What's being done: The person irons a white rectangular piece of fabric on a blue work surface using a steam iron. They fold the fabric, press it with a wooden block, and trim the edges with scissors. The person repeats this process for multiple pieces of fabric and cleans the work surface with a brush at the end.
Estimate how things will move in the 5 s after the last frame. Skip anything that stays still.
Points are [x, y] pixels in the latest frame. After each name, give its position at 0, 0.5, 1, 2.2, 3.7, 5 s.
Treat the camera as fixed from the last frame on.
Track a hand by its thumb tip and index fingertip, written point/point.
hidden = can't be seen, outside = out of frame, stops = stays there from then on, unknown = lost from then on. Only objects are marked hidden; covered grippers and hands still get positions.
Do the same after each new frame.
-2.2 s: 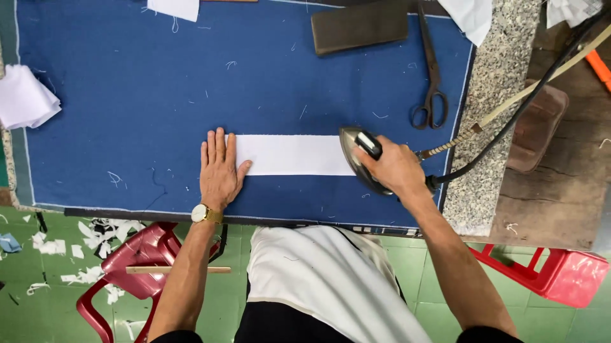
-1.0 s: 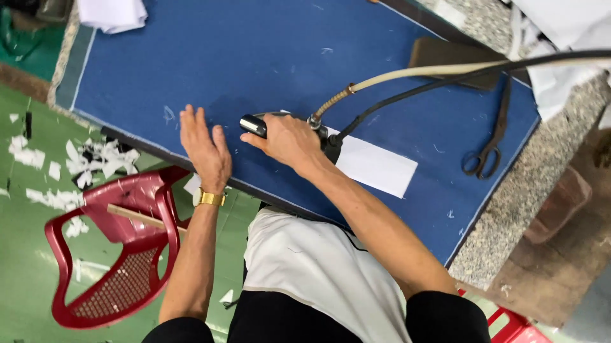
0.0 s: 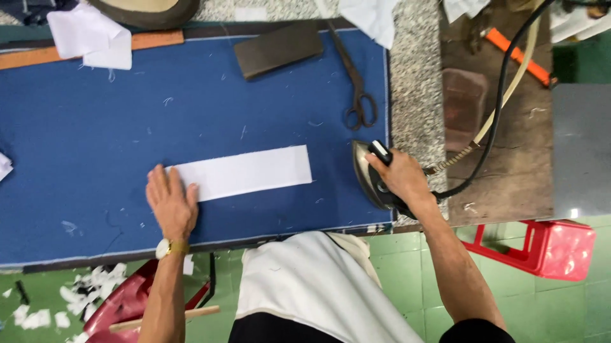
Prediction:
steam iron with black handle: [380, 177] [482, 122] [477, 117] stops
white fabric strip: [241, 173] [241, 173] [241, 173] [241, 173] [239, 174] [255, 170]
large black scissors: [355, 84] [355, 84] [355, 84] [328, 125] [351, 124] [353, 114]
left hand: [195, 185]/[173, 169] [164, 223]/[150, 221] [162, 223]/[152, 217] [149, 220]/[147, 217] [177, 193]/[170, 204] [222, 178]/[220, 185]
right hand: [368, 154]/[386, 162] [495, 81]/[506, 80] [417, 100]/[417, 90] [342, 149]/[341, 133] [352, 152]/[365, 137] [352, 149]/[367, 130]

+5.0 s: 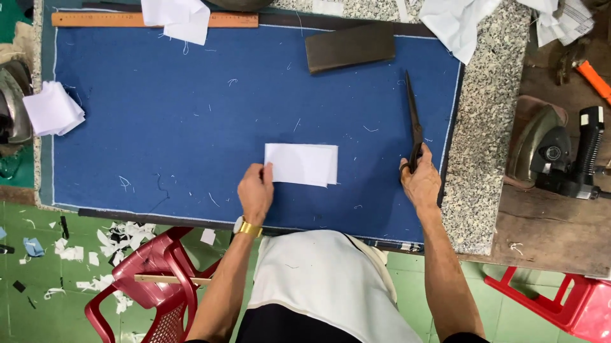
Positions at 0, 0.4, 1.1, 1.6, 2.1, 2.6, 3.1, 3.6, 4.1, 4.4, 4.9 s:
white fabric strip: [301, 164] [298, 164] [314, 164] [309, 162] [94, 116] [51, 109] stops
large black scissors: [416, 129] [416, 128] [416, 132] [420, 110] [407, 107] [414, 103] [420, 94] [427, 87] stops
white fabric strip with loose thread: [178, 17] [178, 17] [178, 17] [178, 17] [178, 17] [178, 17] [164, 4] [227, 50] [308, 114] [296, 131] [241, 38]
left hand: [270, 166]/[266, 172] [273, 168]/[264, 165] [298, 165]/[282, 161] [290, 169]/[285, 169] [74, 125]/[63, 120] [112, 54]/[113, 53] [134, 6]/[139, 13] [202, 61]/[213, 75] [264, 130]/[268, 141] [237, 127]/[244, 133] [193, 27]/[206, 34]
right hand: [403, 162]/[423, 146] [403, 162]/[422, 146] [404, 161]/[421, 146] [407, 147]/[421, 126] [392, 153]/[395, 135] [402, 144]/[399, 125] [412, 131]/[408, 112] [293, 145]/[300, 125] [414, 168]/[426, 156] [406, 156]/[419, 143] [323, 125]/[322, 110]

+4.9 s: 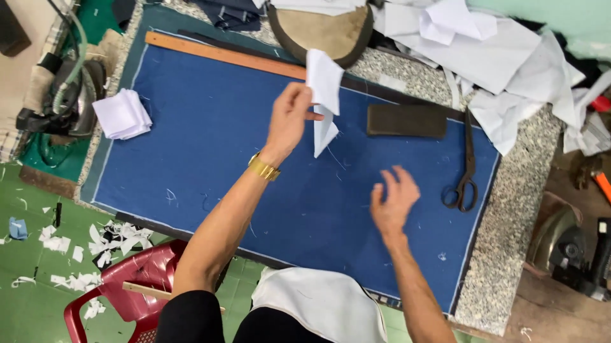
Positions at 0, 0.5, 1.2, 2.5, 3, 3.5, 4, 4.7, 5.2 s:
dark red hand brush: hidden outside outside [119, 215] [340, 230] [433, 243] [508, 323] outside [319, 229]
left hand: [306, 89]/[311, 95] [170, 1]/[168, 2] outside [143, 265]/[133, 250] [308, 293]/[315, 276] [380, 282]/[394, 267] [456, 338]/[474, 331] outside [290, 288]/[292, 269]
right hand: [379, 184]/[382, 171] [249, 129]/[249, 114] [242, 123]/[248, 108] [407, 287]/[404, 269] outside outside outside outside [481, 338]/[473, 328]

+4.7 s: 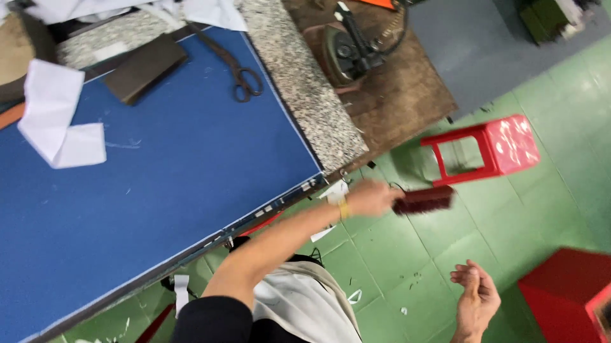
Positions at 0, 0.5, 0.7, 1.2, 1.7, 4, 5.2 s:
white fabric strip with loose thread: [55, 119] [55, 119] [55, 119] [56, 120] [42, 34] outside outside
dark red hand brush: [422, 200] [120, 212] [89, 251] outside [51, 177] outside [37, 186]
left hand: [387, 193]/[405, 193] [140, 274]/[129, 260] [113, 307]/[96, 297] outside [75, 239]/[64, 225] [36, 228]/[6, 218] [33, 240]/[18, 234]
right hand: [476, 269]/[468, 263] [322, 165]/[318, 164] [204, 172]/[200, 170] [36, 194]/[33, 170] outside outside outside

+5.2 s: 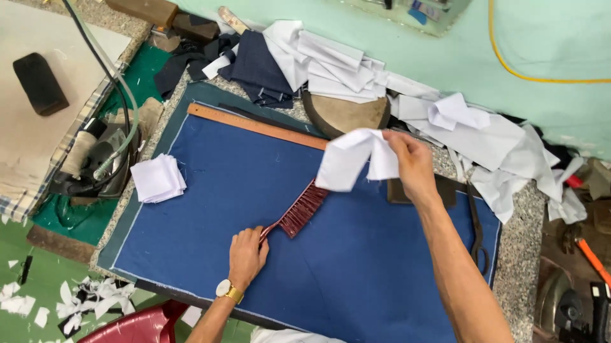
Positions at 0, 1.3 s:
white fabric strip with loose thread: [355, 154] [439, 271]
dark red hand brush: [302, 210] [265, 68]
left hand: [265, 239]/[263, 228] [305, 190]/[287, 204]
right hand: [389, 137]/[381, 133] [468, 277]/[465, 264]

